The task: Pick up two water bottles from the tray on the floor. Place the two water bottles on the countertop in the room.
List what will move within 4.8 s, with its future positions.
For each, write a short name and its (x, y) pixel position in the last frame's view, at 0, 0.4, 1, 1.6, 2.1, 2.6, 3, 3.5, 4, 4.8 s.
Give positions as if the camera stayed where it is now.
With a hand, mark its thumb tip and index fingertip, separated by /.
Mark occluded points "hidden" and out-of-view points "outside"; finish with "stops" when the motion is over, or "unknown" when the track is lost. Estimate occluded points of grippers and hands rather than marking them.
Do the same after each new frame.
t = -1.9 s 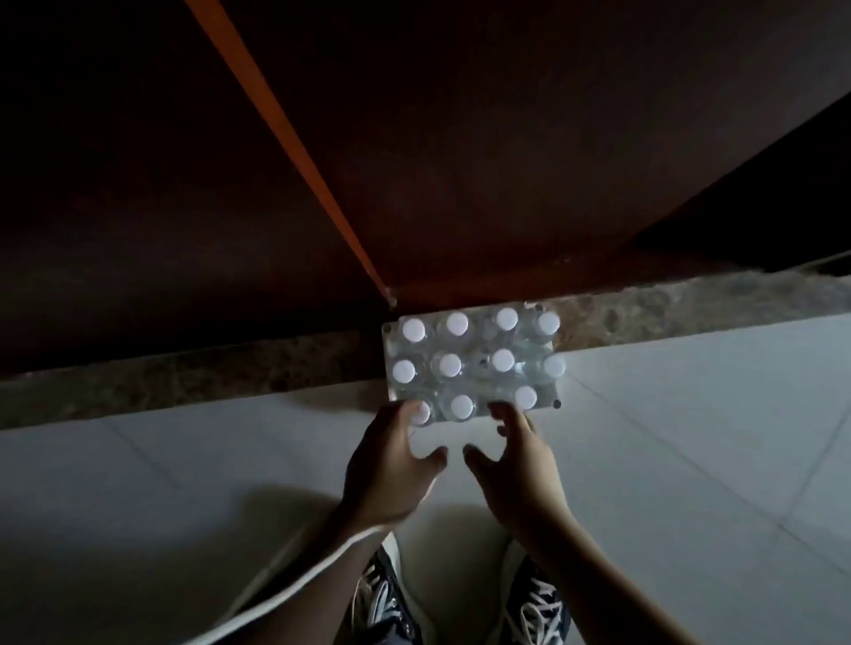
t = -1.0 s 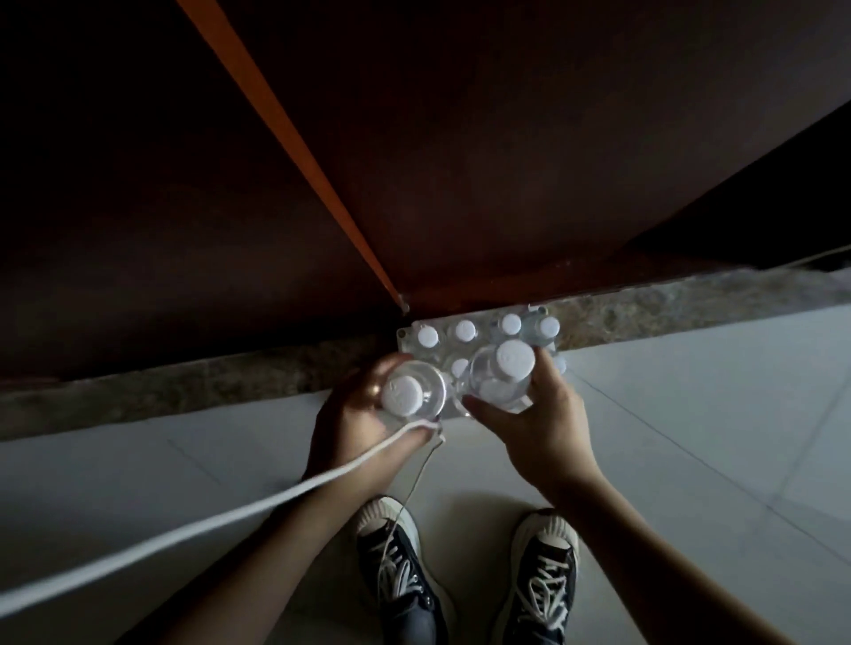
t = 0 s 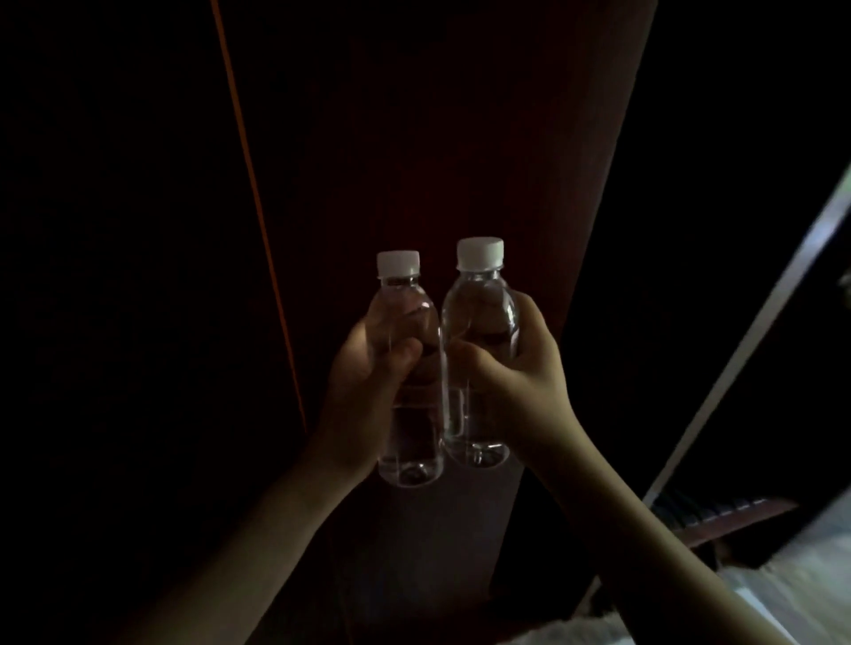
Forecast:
clear water bottle with white cap: (406, 372) (610, 382) hidden outside outside outside outside outside outside outside
clear water bottle with white cap: (479, 355) (733, 425) hidden outside outside outside outside outside outside outside
left hand: (418, 343)/(424, 318) (675, 399)/(680, 326) unknown
right hand: (447, 351)/(467, 304) (678, 390)/(736, 359) unknown

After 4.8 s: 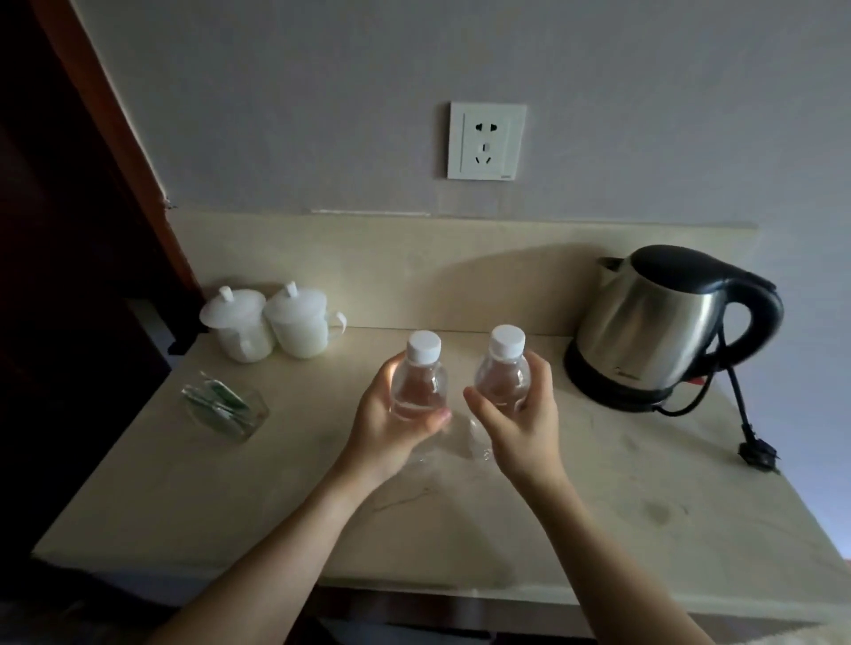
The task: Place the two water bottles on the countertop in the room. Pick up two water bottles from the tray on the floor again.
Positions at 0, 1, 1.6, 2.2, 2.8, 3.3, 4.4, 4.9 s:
clear water bottle with white cap: (420, 388) (414, 357) (439, 305) (441, 296) (438, 263) hidden hidden hidden
clear water bottle with white cap: (500, 388) (496, 363) (492, 307) (482, 297) (481, 283) hidden hidden hidden
left hand: (448, 416)/(425, 369) (438, 407)/(414, 375) (446, 350)/(432, 320) (444, 338)/(433, 306) (353, 309)/(339, 292) outside unknown
right hand: (467, 393)/(504, 357) (467, 396)/(498, 361) (466, 343)/(494, 331) (457, 337)/(483, 321) (387, 308)/(405, 283) outside outside outside

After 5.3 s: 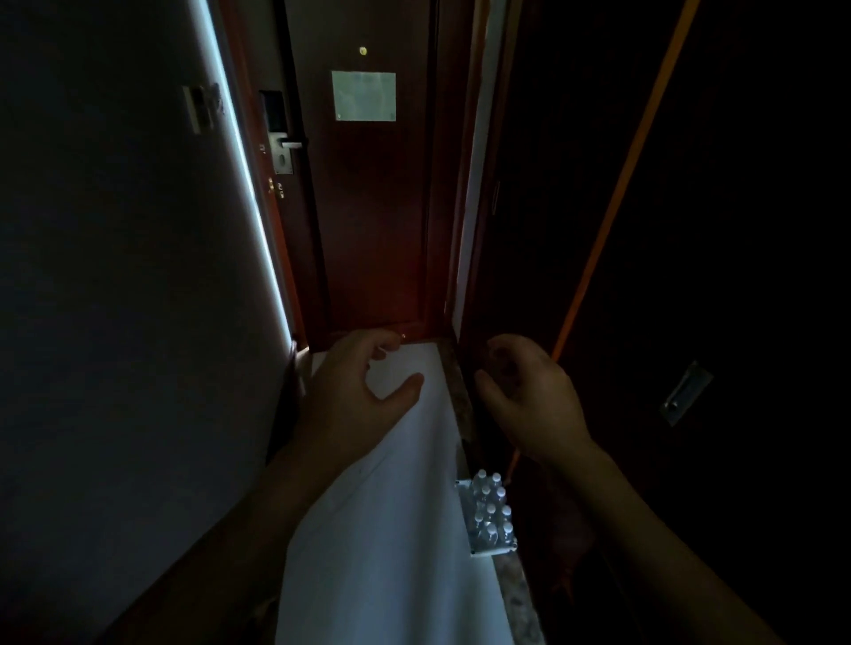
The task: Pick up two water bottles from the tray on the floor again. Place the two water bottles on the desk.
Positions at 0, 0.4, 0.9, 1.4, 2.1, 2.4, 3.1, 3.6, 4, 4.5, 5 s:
clear water bottle with white cap: hidden (484, 518) (484, 518) (480, 523) (475, 529) (476, 523) (553, 308) (562, 124) (623, 127) outside hidden
clear water bottle with white cap: hidden (496, 518) (496, 518) (496, 518) (489, 540) (491, 537) (581, 324) (612, 144) (680, 162) hidden hidden
left hand: (419, 380)/(403, 342) (445, 288)/(440, 262) (508, 302)/(510, 286) (502, 411)/(506, 403) (474, 537)/(480, 523) (477, 530)/(483, 517) (553, 316)/(561, 302) (576, 122)/(586, 107) (633, 125)/(644, 110) outside unknown
right hand: (478, 373)/(487, 344) (472, 294)/(478, 278) (524, 313)/(539, 313) (506, 437)/(522, 437) (479, 533)/(496, 535) (479, 525)/(496, 531) (556, 324)/(580, 316) (593, 133)/(617, 119) (652, 131)/(706, 128) unknown

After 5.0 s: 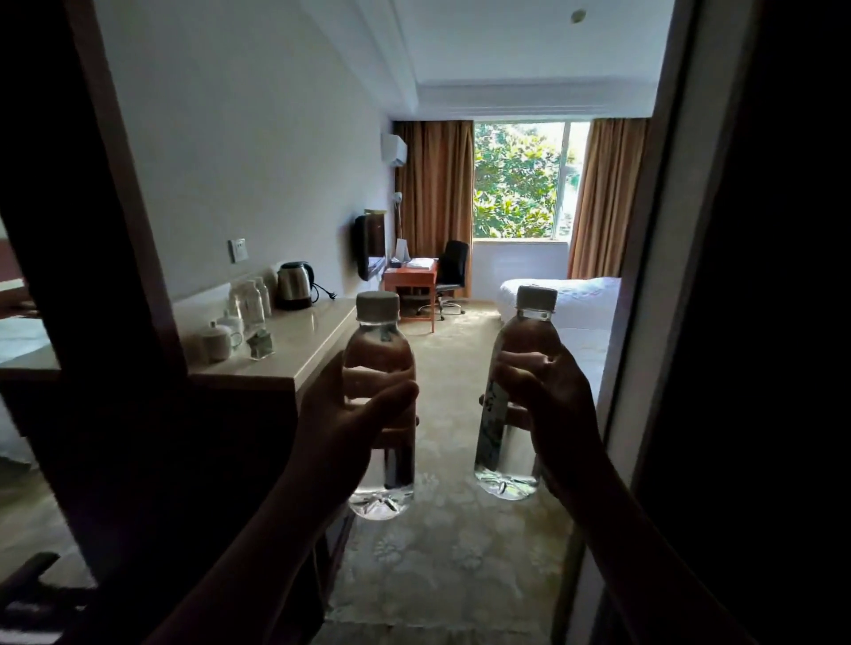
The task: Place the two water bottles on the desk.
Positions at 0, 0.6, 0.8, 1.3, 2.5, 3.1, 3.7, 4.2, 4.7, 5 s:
clear water bottle with white cap: (380, 407) (345, 281) (357, 268) (424, 256) (437, 232) (448, 225) (453, 219) (459, 219) (453, 218) (451, 218)
clear water bottle with white cap: (519, 394) (409, 277) (415, 268) (460, 256) (462, 229) (467, 222) (469, 215) (474, 215) (466, 215) (463, 215)
left hand: (412, 389)/(399, 365) (354, 266)/(357, 264) (366, 257)/(369, 256) (432, 248)/(432, 248) (442, 228)/(441, 229) (452, 222)/(450, 222) (456, 216)/(455, 217) (462, 217)/(461, 219) (456, 216)/(454, 215) (454, 218)/(452, 216)
right hand: (490, 367)/(499, 346) (407, 270)/(411, 262) (411, 261)/(420, 258) (457, 252)/(461, 250) (461, 228)/(462, 225) (466, 222)/(467, 220) (468, 216)/(469, 214) (473, 217)/(473, 214) (465, 217)/(465, 214) (462, 217)/(462, 215)

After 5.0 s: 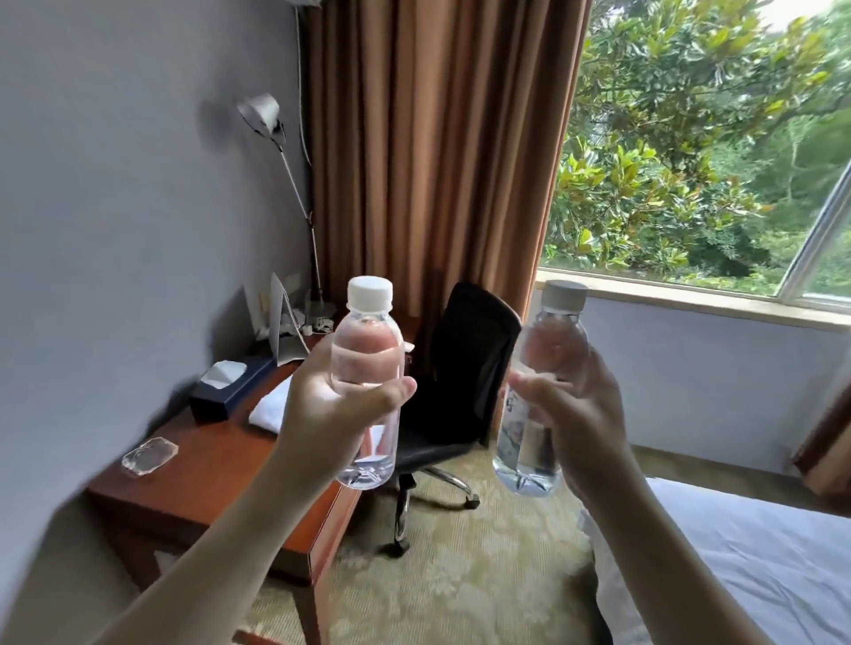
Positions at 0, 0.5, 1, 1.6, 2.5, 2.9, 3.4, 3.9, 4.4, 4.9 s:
clear water bottle with white cap: (367, 386) (314, 332) (219, 352) (218, 461) (218, 484) (206, 483) (168, 451) (157, 449) (159, 446) (194, 366)
clear water bottle with white cap: (543, 391) (397, 302) (272, 315) (254, 432) (262, 451) (248, 449) (187, 437) (180, 435) (180, 433) (207, 359)
left hand: (406, 389)/(394, 349) (344, 326)/(316, 311) (243, 354)/(219, 348) (240, 463)/(209, 461) (241, 479)/(199, 502) (232, 488)/(200, 493) (187, 471)/(165, 459) (177, 467)/(155, 461) (181, 464)/(149, 460) (138, 367)/(132, 374)
right hand: (515, 382)/(524, 340) (381, 306)/(383, 285) (263, 324)/(259, 308) (250, 445)/(242, 424) (258, 466)/(258, 447) (244, 463)/(243, 455) (197, 456)/(194, 442) (193, 455)/(185, 442) (194, 454)/(182, 435) (184, 343)/(189, 341)

